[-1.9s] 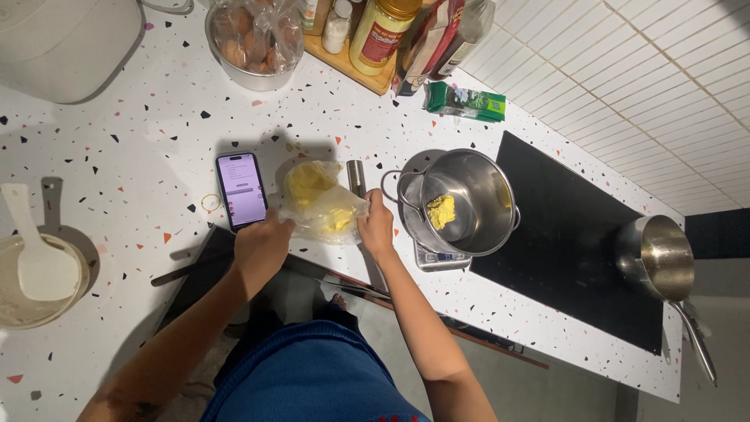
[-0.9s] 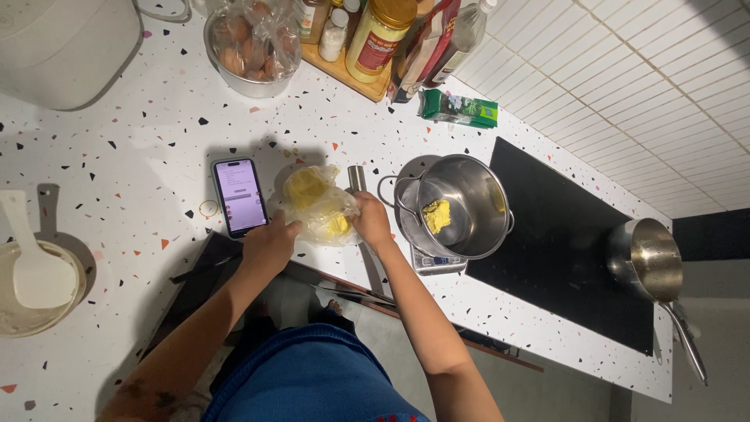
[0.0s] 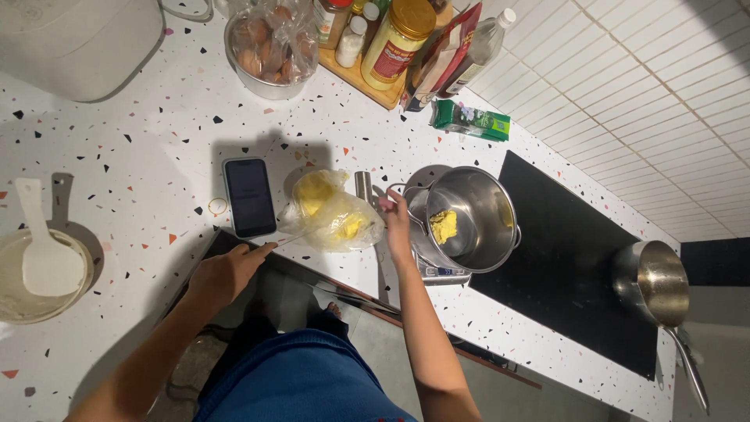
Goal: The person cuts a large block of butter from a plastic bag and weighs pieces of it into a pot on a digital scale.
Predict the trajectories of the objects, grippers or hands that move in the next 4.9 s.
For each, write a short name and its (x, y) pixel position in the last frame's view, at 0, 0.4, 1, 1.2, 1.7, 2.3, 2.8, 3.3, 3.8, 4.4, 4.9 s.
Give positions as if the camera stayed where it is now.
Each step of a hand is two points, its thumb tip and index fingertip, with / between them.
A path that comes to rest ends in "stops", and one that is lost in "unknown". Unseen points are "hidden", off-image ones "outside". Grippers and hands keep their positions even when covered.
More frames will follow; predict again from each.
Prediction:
long black-handled knife: (267, 247) (270, 243) (271, 246) (273, 249) (279, 250) (283, 246) (286, 247) (288, 243) (285, 242) (283, 246) (270, 256)
stainless steel pestle: (366, 197) (370, 202) (389, 236) (361, 212) (358, 208) (375, 201) (355, 203) (374, 190) (382, 194) (398, 191) (388, 272)
left hand: (250, 269)/(270, 239) (260, 259)/(271, 237) (259, 261)/(271, 238) (260, 263)/(273, 240) (249, 278)/(275, 241) (258, 269)/(279, 241) (268, 267)/(279, 244) (274, 258)/(284, 237) (270, 260)/(281, 238) (267, 267)/(280, 243) (227, 291)/(225, 278)
right hand: (385, 215)/(388, 189) (363, 214)/(382, 189) (374, 223)/(385, 223) (355, 199)/(362, 201) (354, 197)/(359, 203) (367, 196)/(373, 203) (351, 201)/(358, 207) (358, 186)/(364, 191) (365, 191)/(371, 195) (400, 187)/(404, 193) (368, 243)/(381, 238)

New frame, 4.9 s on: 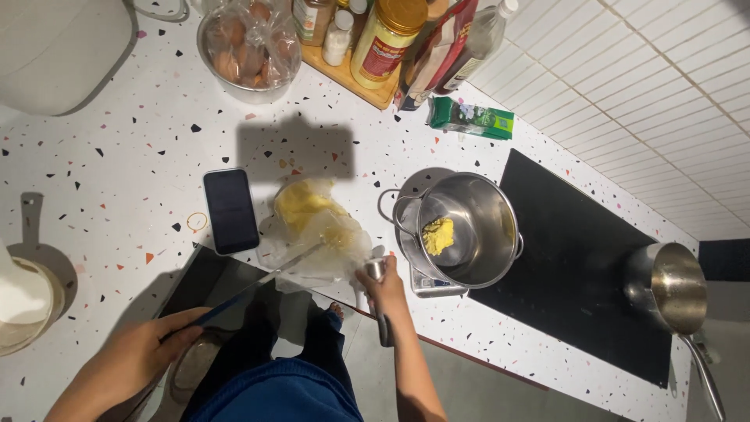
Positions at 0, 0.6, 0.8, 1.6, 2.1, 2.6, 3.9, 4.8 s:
long black-handled knife: (252, 288) (260, 282) (264, 285) (263, 278) (260, 278) (264, 278) (261, 273) (251, 294)
stainless steel pestle: (380, 300) (363, 204) (359, 212) stops
flat chunk of butter: hidden hidden hidden hidden hidden (347, 252) (472, 260) (449, 256)
left hand: (204, 332)/(204, 314) (217, 333)/(217, 314) (221, 330)/(224, 310) (242, 306)/(243, 289) (238, 310)/(238, 295) (243, 310)/(243, 292) (232, 310)/(232, 294) (220, 339)/(220, 316)
right hand: (359, 268)/(374, 261) (363, 204)/(377, 183) (374, 222)/(378, 208) (334, 229)/(341, 224) (326, 227)/(335, 218) (336, 271)/(339, 253) (581, 314)/(601, 310) (449, 263)/(463, 246)

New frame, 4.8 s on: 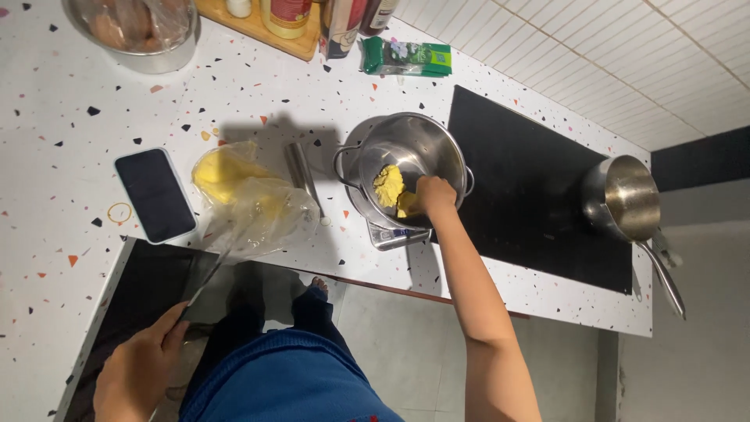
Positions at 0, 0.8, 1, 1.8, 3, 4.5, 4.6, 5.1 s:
long black-handled knife: (209, 277) (197, 334) (146, 300) (255, 291) (239, 288) (245, 291) (245, 300) (229, 328)
stainless steel pestle: (305, 179) (305, 179) (305, 179) (305, 179) (323, 204) (265, 270) (269, 277) (338, 242)
flat chunk of butter: (408, 204) (411, 207) (420, 204) (284, 242) (259, 231) stops
left hand: (184, 326)/(180, 305) (178, 361)/(166, 351) (130, 338)/(115, 329) (214, 346)/(219, 310) (214, 337)/(219, 305) (230, 335)/(235, 315) (230, 336)/(235, 315) (209, 364)/(216, 335)
right hand: (410, 212)/(422, 193) (414, 221)/(415, 204) (425, 201)/(433, 185) (299, 245)/(293, 229) (317, 233)/(331, 211) (279, 301)/(284, 275) (279, 293)/(285, 268) (337, 261)/(353, 241)

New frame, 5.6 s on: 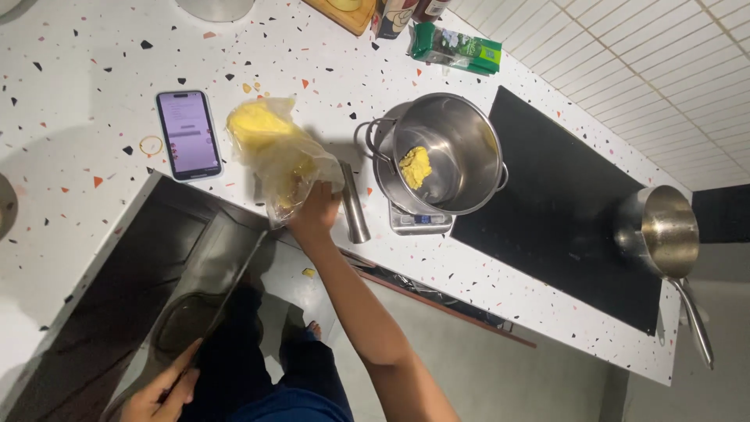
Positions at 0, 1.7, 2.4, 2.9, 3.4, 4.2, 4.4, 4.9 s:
clear plastic bag of butter: (279, 156) (279, 156) (279, 156) (279, 156) (283, 172) stops
long black-handled knife: (229, 287) hidden hidden (256, 260) (252, 240) (257, 265) (260, 263) (266, 264)
stainless steel pestle: (353, 204) (353, 204) (353, 204) (349, 215) (354, 214) (350, 202) (350, 204) (341, 245)
flat chunk of butter: (299, 188) hidden (463, 197) stops
right hand: (283, 197)/(303, 175) (313, 291)/(317, 276) (285, 216)/(300, 189) (361, 255)/(362, 232) (302, 212)/(307, 202) (329, 226)/(337, 216) (345, 235)/(359, 203) (340, 265)/(356, 238)

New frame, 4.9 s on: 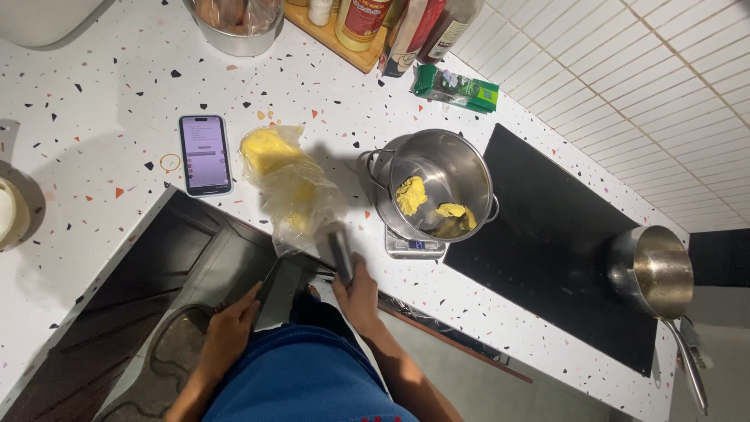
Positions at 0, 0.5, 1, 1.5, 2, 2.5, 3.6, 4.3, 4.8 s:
long black-handled knife: (272, 270) (271, 275) (263, 271) (260, 241) (254, 244) (255, 244) (254, 244) (256, 237) (261, 238)
stainless steel pestle: (341, 256) (313, 266) (333, 261) (344, 222) (346, 209) stops
small cube of butter: hidden hidden hidden (301, 224) (301, 224) (298, 223) (313, 238) (434, 223) (434, 223)
left hand: (256, 303)/(258, 283) (261, 304)/(262, 286) (249, 306)/(252, 285) (245, 283)/(253, 265) (244, 288)/(249, 271) (245, 289)/(248, 271) (243, 287)/(247, 269) stops
right hand: (339, 273)/(355, 250) (321, 281)/(322, 260) (334, 285)/(339, 260) (338, 246)/(353, 222) (341, 236)/(350, 210) (299, 234)/(312, 212) (310, 247)/(318, 230) (509, 240)/(522, 229) (512, 253)/(523, 243)

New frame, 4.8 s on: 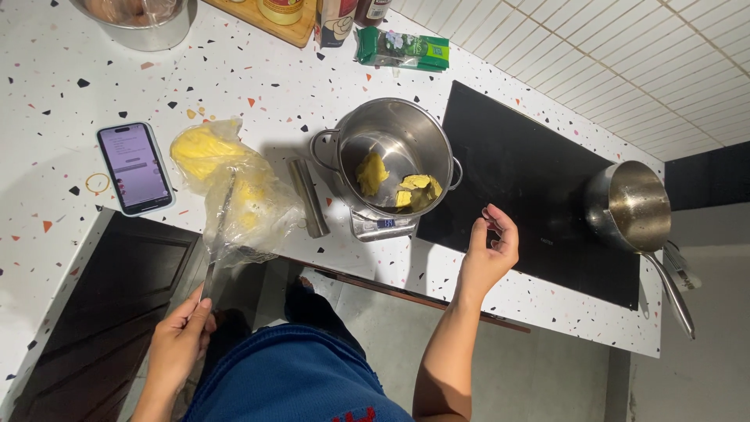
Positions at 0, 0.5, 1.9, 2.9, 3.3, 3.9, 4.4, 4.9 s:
clear plastic bag of butter: (237, 188) (237, 188) (212, 187) (241, 160) (224, 247) (203, 320) (196, 333) (116, 353)
long black-handled knife: (214, 251) (224, 260) outside stops
thin yellow rubber band: hidden hidden hidden hidden (304, 201) (254, 236) (209, 294) (144, 313)
left hand: (207, 305)/(210, 284) (211, 320)/(211, 294) (248, 219)/(172, 174) (279, 197)/(232, 152) (235, 243)/(212, 213) (213, 309)/(204, 281) (201, 307)/(190, 288) (70, 319)/(100, 302)
right hand: (479, 220)/(488, 208) (449, 216)/(456, 203) (271, 142)/(270, 164) (278, 153)/(268, 165) (290, 212)/(292, 210) (256, 248)/(258, 238) (213, 305)/(211, 284) (191, 311)/(185, 310)

